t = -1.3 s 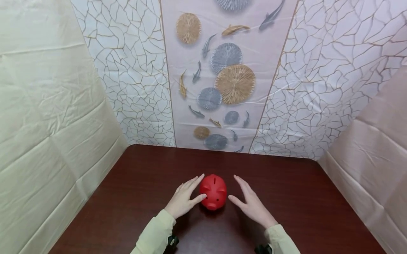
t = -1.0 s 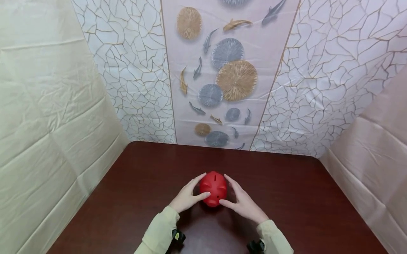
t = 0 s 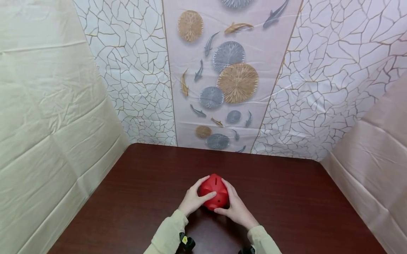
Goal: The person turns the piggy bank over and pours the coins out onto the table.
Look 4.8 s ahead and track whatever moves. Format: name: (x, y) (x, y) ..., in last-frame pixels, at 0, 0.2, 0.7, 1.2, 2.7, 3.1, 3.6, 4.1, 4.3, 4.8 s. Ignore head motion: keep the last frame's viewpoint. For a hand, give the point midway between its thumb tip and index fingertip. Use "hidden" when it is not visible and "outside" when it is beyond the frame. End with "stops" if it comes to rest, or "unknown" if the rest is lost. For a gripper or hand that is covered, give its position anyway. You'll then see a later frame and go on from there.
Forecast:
red piggy bank: (214, 192) (214, 191) (215, 187) (217, 189) (219, 190) (221, 191) stops
right hand: (221, 192) (222, 192) (221, 189) (222, 190) (227, 191) (228, 192) (225, 195) (234, 191) (233, 191) (230, 193)

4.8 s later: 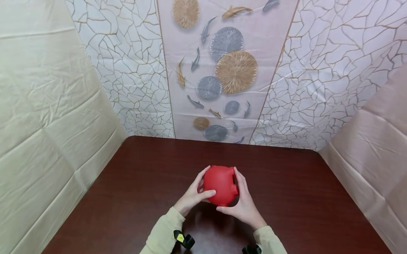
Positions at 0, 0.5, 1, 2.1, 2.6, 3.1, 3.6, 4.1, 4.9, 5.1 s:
red piggy bank: (220, 186) (217, 189) (218, 185) (221, 188) (218, 190) (216, 192) (215, 192) (212, 190) (208, 189) (208, 189)
round black plug: hidden (230, 184) (227, 177) (226, 180) (220, 183) (218, 185) (216, 184) (213, 183) (211, 182) (210, 182)
left hand: (217, 177) (219, 180) (216, 176) (218, 180) (219, 183) (218, 186) (216, 187) (213, 184) stops
right hand: (229, 186) (225, 189) (230, 185) (230, 186) (226, 189) (223, 190) (222, 191) (221, 186) (214, 184) (214, 183)

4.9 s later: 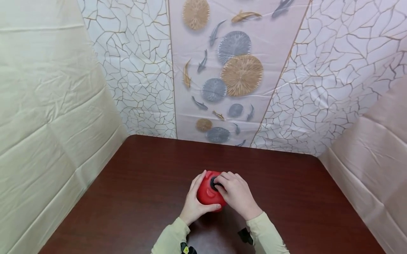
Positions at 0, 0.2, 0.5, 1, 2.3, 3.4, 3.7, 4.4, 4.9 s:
red piggy bank: (212, 190) (212, 191) (211, 189) (210, 187) (214, 193) (217, 200) (218, 201) stops
round black plug: (215, 183) (214, 183) (213, 182) (213, 180) (216, 185) (221, 191) (222, 193) stops
right hand: (218, 185) (218, 184) (216, 182) (215, 180) (217, 183) (222, 191) (224, 192) (226, 192) (228, 189)

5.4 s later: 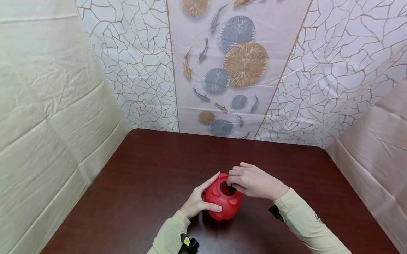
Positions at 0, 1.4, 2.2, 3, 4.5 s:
red piggy bank: (223, 198) (216, 184) (215, 185) (216, 184) (218, 187)
round black plug: (231, 187) (262, 176) (279, 175) (294, 178) (281, 194)
left hand: (224, 187) (216, 178) (216, 178) (218, 178) (220, 180)
right hand: (235, 185) (266, 175) (283, 174) (298, 177) (283, 193)

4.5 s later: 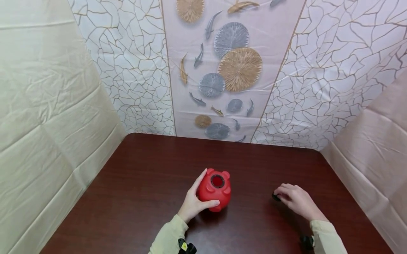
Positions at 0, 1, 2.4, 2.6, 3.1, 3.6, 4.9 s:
round black plug: (277, 196) (274, 206) hidden (275, 206) stops
right hand: (279, 195) (276, 205) (239, 181) (233, 182) (226, 188) (228, 189) (233, 186)

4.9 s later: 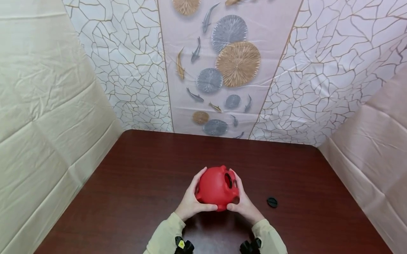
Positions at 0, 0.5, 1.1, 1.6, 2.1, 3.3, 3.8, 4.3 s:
red piggy bank: (217, 188) (213, 188) (215, 189) (222, 185) (220, 187) (221, 172) stops
left hand: (216, 184) (216, 185) (217, 186) (213, 181) (217, 186) (216, 171) (214, 171) (212, 173)
right hand: (231, 183) (232, 185) (228, 188) (234, 184) (235, 184) (232, 173) stops

